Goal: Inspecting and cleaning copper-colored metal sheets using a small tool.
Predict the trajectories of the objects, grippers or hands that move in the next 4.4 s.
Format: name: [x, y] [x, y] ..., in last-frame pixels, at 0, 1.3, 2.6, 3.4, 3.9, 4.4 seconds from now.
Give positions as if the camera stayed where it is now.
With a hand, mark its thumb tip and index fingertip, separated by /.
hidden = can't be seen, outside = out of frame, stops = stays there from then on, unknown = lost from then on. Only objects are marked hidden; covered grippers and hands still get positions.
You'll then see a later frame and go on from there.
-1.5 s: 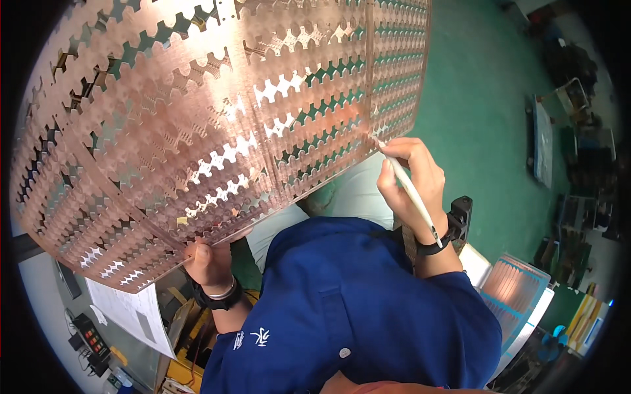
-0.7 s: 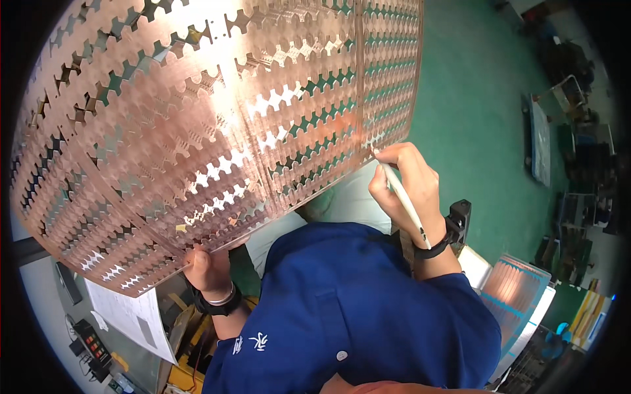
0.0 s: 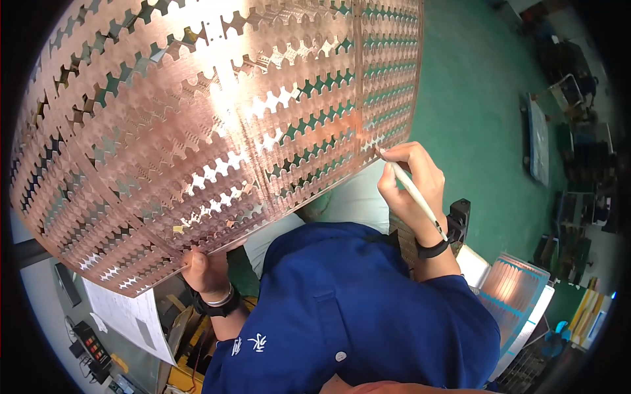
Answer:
perforated copper sheet: [209, 108] [206, 107] [241, 62] [261, 38] [263, 36] [319, 26]
white pen-shaped craft knife: [414, 194] [416, 194] [463, 98] [467, 116] [467, 118] [496, 126]
left hand: [193, 259]/[180, 217] [192, 256]/[176, 216] [198, 228]/[198, 190] [216, 211]/[210, 186] [201, 211]/[206, 178] [128, 199]/[126, 182]
right hand: [389, 167]/[394, 159] [389, 169]/[393, 157] [442, 70]/[424, 58] [454, 81]/[444, 77] [455, 81]/[444, 71] [492, 93]/[487, 82]

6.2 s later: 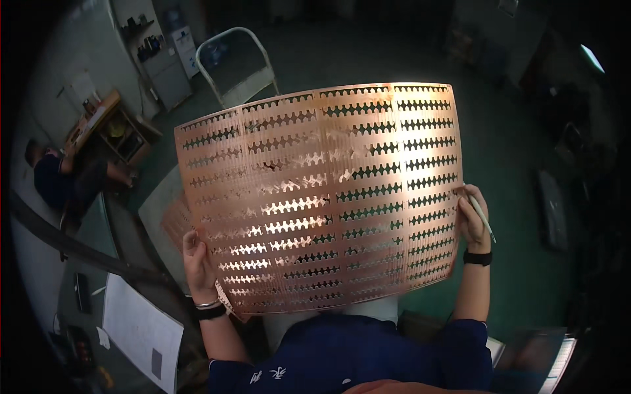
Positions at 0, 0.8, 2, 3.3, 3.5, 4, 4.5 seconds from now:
perforated copper sheet: [330, 197] [313, 195] [297, 205] [287, 224] stops
white pen-shaped craft knife: [481, 215] [473, 220] [440, 216] [354, 234] [349, 235] [342, 237] [338, 242]
left hand: [201, 245]/[193, 231] [195, 255]/[185, 243] [237, 132]/[220, 121] [268, 139]/[252, 145] stops
right hand: [463, 199]/[461, 186] [456, 205]/[458, 197] [423, 196]/[425, 198] [332, 210]/[332, 197] [330, 208]/[328, 196] [327, 210]/[325, 197] [326, 212]/[322, 198]

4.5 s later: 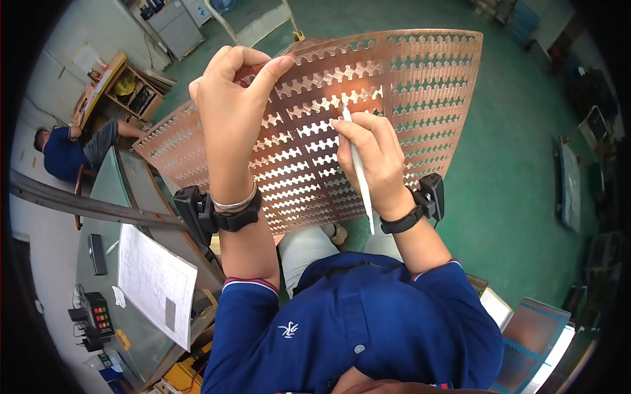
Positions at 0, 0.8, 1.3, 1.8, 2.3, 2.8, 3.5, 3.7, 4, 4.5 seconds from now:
perforated copper sheet: [304, 146] [302, 146] [304, 152] [305, 154] [309, 157] [315, 148] [324, 144] stops
white pen-shaped craft knife: [359, 169] [397, 160] [411, 143] [414, 143] [418, 143] [415, 150] [465, 142] [459, 143] [458, 140] [468, 142]
left hand: [286, 60]/[266, 69] [294, 64]/[273, 73] [300, 67]/[278, 75] [305, 70]/[283, 77] [311, 70]/[290, 79] [300, 68]/[280, 75] stops
right hand: [345, 138]/[342, 120] [372, 136]/[382, 122] [386, 122]/[387, 109] unknown

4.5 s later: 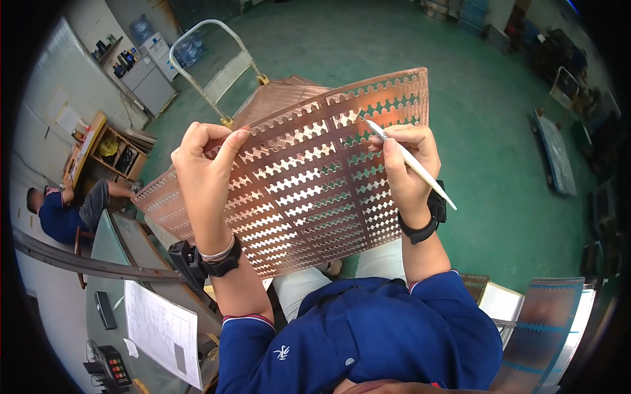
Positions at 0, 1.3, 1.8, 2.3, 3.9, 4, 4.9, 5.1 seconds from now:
white pen-shaped craft knife: [410, 161] [420, 149] [418, 159] [414, 158] [413, 156] [419, 156] stops

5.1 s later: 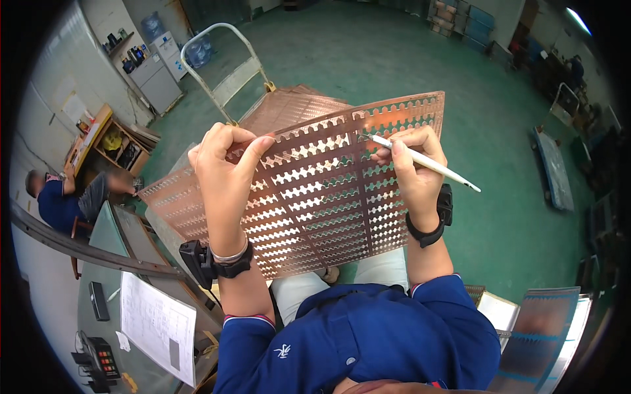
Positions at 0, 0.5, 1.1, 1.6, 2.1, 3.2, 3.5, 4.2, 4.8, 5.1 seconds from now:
white pen-shaped craft knife: [423, 160] [420, 153] [422, 158] [427, 159] [427, 156] [434, 161] [440, 164] [440, 153] [450, 151] [454, 161]
right hand: [394, 141]/[398, 145] [391, 137]/[393, 139] [396, 142]/[399, 143] [411, 142]/[409, 132] [410, 135]/[405, 128] [412, 131]/[409, 133] [418, 134]/[417, 137] [417, 126]/[413, 129] [434, 122]/[427, 125] [441, 135]/[437, 129]

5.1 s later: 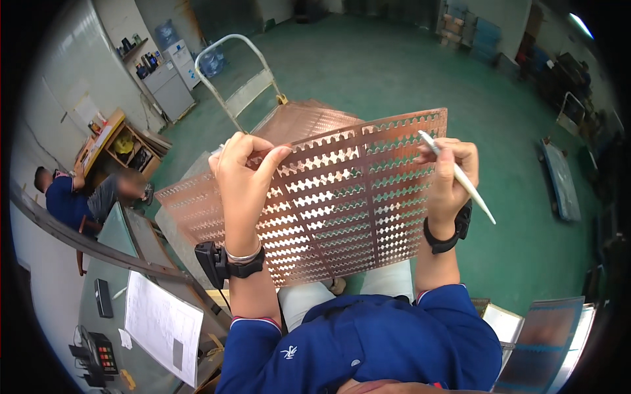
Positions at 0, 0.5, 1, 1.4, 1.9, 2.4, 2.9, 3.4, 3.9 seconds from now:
white pen-shaped craft knife: [457, 173] [481, 183] [466, 195] [454, 206] [453, 201] [454, 196] [456, 194] [460, 188] [455, 190]
left hand: [279, 147]/[268, 154] [288, 147]/[271, 154] [278, 144]/[265, 150] [276, 142]/[261, 148] [184, 181]/[164, 169] [209, 246]/[197, 240] [231, 254]/[234, 251] [225, 252]/[228, 251] [212, 247]/[214, 248]
right hand: [445, 149]/[441, 144] [479, 161]/[473, 152] [457, 172]/[445, 165] [436, 178]/[429, 175] [438, 176]/[431, 173] [439, 171]/[433, 165] [441, 170]/[435, 164] [443, 167]/[438, 160] [435, 176]/[428, 170]

